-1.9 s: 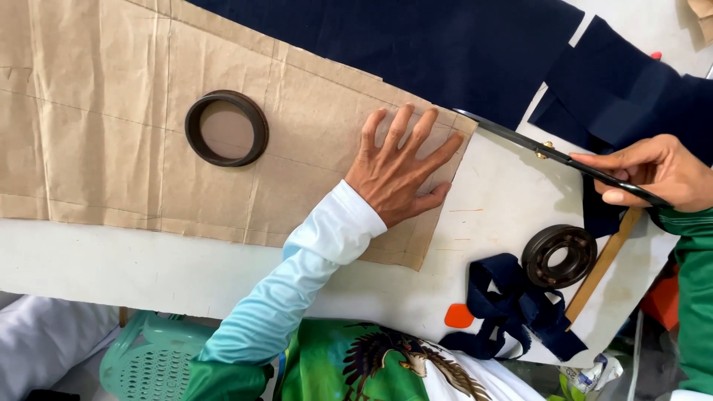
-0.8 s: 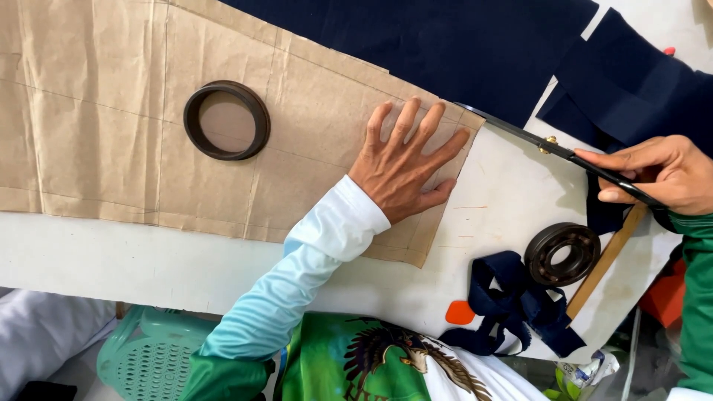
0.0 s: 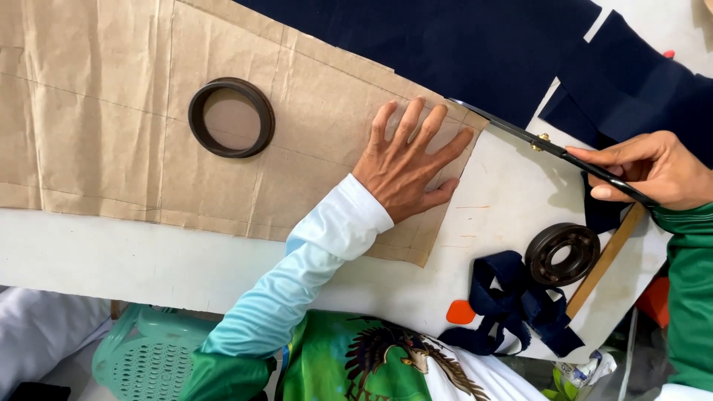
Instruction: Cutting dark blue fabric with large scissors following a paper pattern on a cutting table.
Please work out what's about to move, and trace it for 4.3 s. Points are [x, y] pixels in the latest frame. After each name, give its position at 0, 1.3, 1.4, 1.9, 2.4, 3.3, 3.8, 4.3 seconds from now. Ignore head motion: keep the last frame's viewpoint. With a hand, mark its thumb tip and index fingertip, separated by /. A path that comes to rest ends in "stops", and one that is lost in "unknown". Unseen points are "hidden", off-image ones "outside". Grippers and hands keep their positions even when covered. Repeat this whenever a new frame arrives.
large black tailor's scissors: [555, 149] [548, 146] [546, 144] [540, 142] [543, 144] [528, 144] stops
left hand: [456, 180]/[465, 130] [455, 180]/[464, 131] [456, 180]/[466, 131] [456, 183]/[464, 133] [403, 135]/[427, 123] [399, 145]/[386, 96] [392, 136]/[384, 96] [391, 136]/[383, 97]
right hand: [596, 199]/[576, 151] [585, 195]/[567, 148] [582, 194]/[564, 145] [579, 193]/[562, 145] [581, 194]/[564, 145] [567, 194]/[547, 143] stops

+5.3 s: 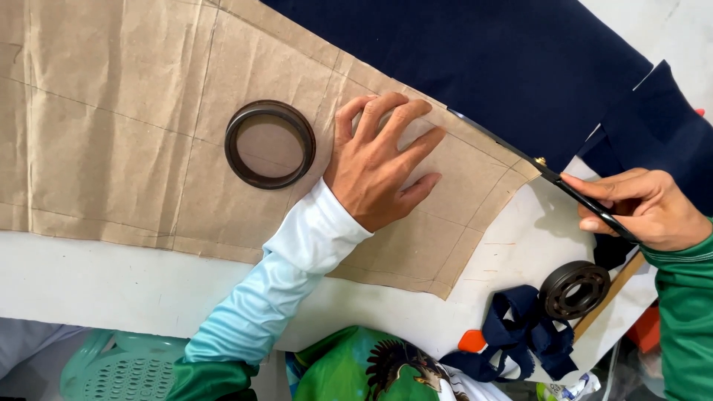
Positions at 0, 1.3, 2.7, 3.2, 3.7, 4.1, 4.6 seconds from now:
large black tailor's scissors: [548, 174] [537, 164] [528, 153] [520, 149] [520, 146] [528, 147] [513, 135]
left hand: [433, 171]/[435, 134] [429, 164]/[419, 151] [419, 162]/[407, 164] [424, 163]/[408, 161] [424, 161]/[412, 155] [423, 165]/[409, 154] [421, 154]/[406, 158]
right hand: [581, 229]/[570, 178] [570, 222]/[561, 170] [564, 213]/[553, 158] [552, 207]/[542, 151] [555, 206]/[544, 152] [562, 205]/[551, 148] [545, 193]/[535, 138]

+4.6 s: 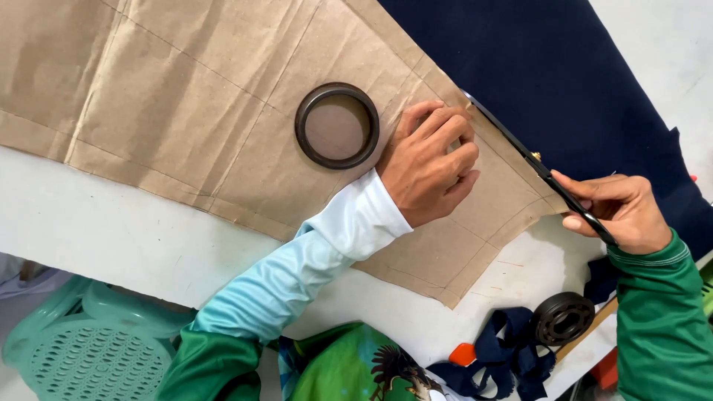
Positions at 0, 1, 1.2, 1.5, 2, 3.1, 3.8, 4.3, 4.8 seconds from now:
large black tailor's scissors: [539, 167] [536, 167] [539, 167] [540, 166] [573, 293] [429, 373] [424, 362] [421, 320] [413, 381]
left hand: [472, 165]/[462, 165] [467, 167]/[461, 162] [469, 166]/[462, 160] [468, 162]/[465, 161] [472, 175]/[479, 169] [483, 69]/[490, 68] [500, 81]/[503, 63] [538, 121]/[548, 114] [122, 285]/[148, 246]
right hand: [560, 224]/[558, 173] [552, 225]/[553, 174] [552, 222]/[552, 173] [558, 222]/[552, 173] [565, 356]/[586, 308] [380, 396]/[424, 381] [396, 370]/[371, 400] [381, 326]/[407, 317] [362, 392]/[346, 380]

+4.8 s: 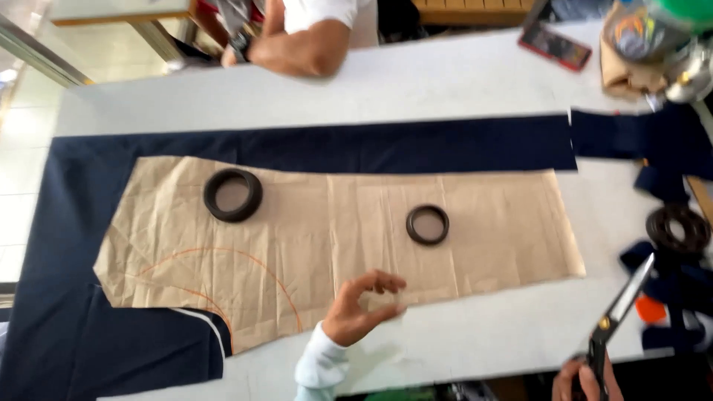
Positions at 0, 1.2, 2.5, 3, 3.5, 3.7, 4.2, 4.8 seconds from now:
large black tailor's scissors: [604, 327] [597, 189] hidden hidden [557, 178] [542, 180] stops
left hand: [404, 308]/[402, 287] [463, 229]/[455, 194] [459, 235]/[457, 195] [459, 234]/[458, 195] [445, 227]/[453, 188] [442, 225]/[450, 187] [456, 217]/[445, 177] [456, 218]/[446, 179]
right hand: [583, 365]/[567, 369] [645, 210]/[613, 186] unknown

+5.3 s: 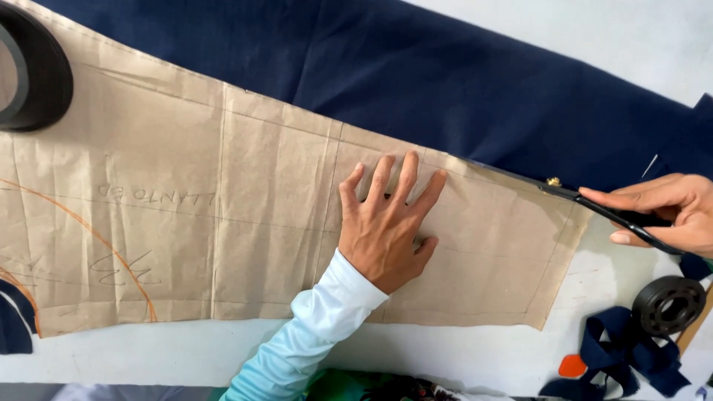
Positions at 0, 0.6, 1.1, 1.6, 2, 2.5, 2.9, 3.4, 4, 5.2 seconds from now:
large black tailor's scissors: [566, 194] [566, 195] [568, 195] [560, 190] [562, 189] [560, 186] [551, 187] [553, 184] [546, 182] [539, 176]
left hand: [423, 233]/[438, 174] [425, 237]/[438, 175] [428, 236]/[438, 172] [425, 237]/[441, 171] [421, 235]/[422, 172] [420, 231]/[416, 178] [417, 230]/[415, 179] [415, 232]/[415, 178] [419, 229]/[417, 171] [420, 228]/[415, 170]
right hand: [610, 239]/[591, 194] [612, 245]/[589, 196] [614, 240]/[590, 195] [601, 237]/[577, 188] [610, 239]/[582, 188] [606, 234]/[578, 182] [593, 231]/[569, 185] [599, 234]/[574, 184] [590, 232]/[565, 180] [581, 227]/[558, 174]

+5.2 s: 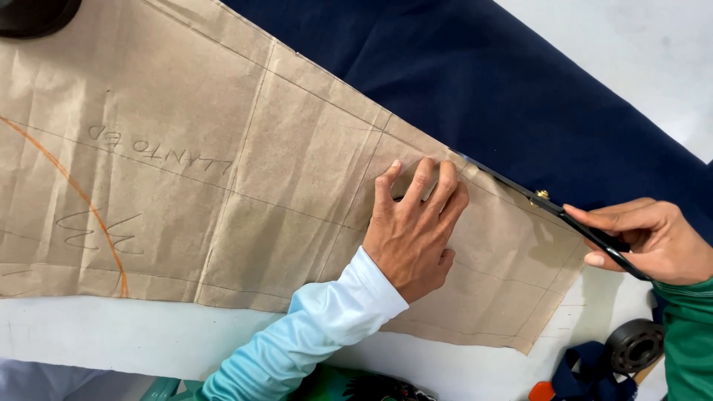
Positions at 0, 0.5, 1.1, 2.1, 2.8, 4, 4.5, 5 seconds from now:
large black tailor's scissors: [553, 208] [549, 206] [548, 203] [540, 204] [543, 198] [543, 189] [524, 182] [525, 180]
left hand: [440, 241]/[452, 181] [441, 244]/[454, 185] [410, 168]/[421, 167] [390, 162]/[392, 160] [385, 153]/[383, 165] [383, 152]/[374, 174] [370, 147]/[367, 171] [365, 139]/[364, 169]
right hand: [585, 264]/[571, 210] [583, 263]/[570, 215] [584, 256]/[567, 207] [576, 261]/[560, 209] [580, 253]/[562, 197] [579, 246]/[559, 189] [561, 242]/[543, 185] [559, 241]/[546, 182]

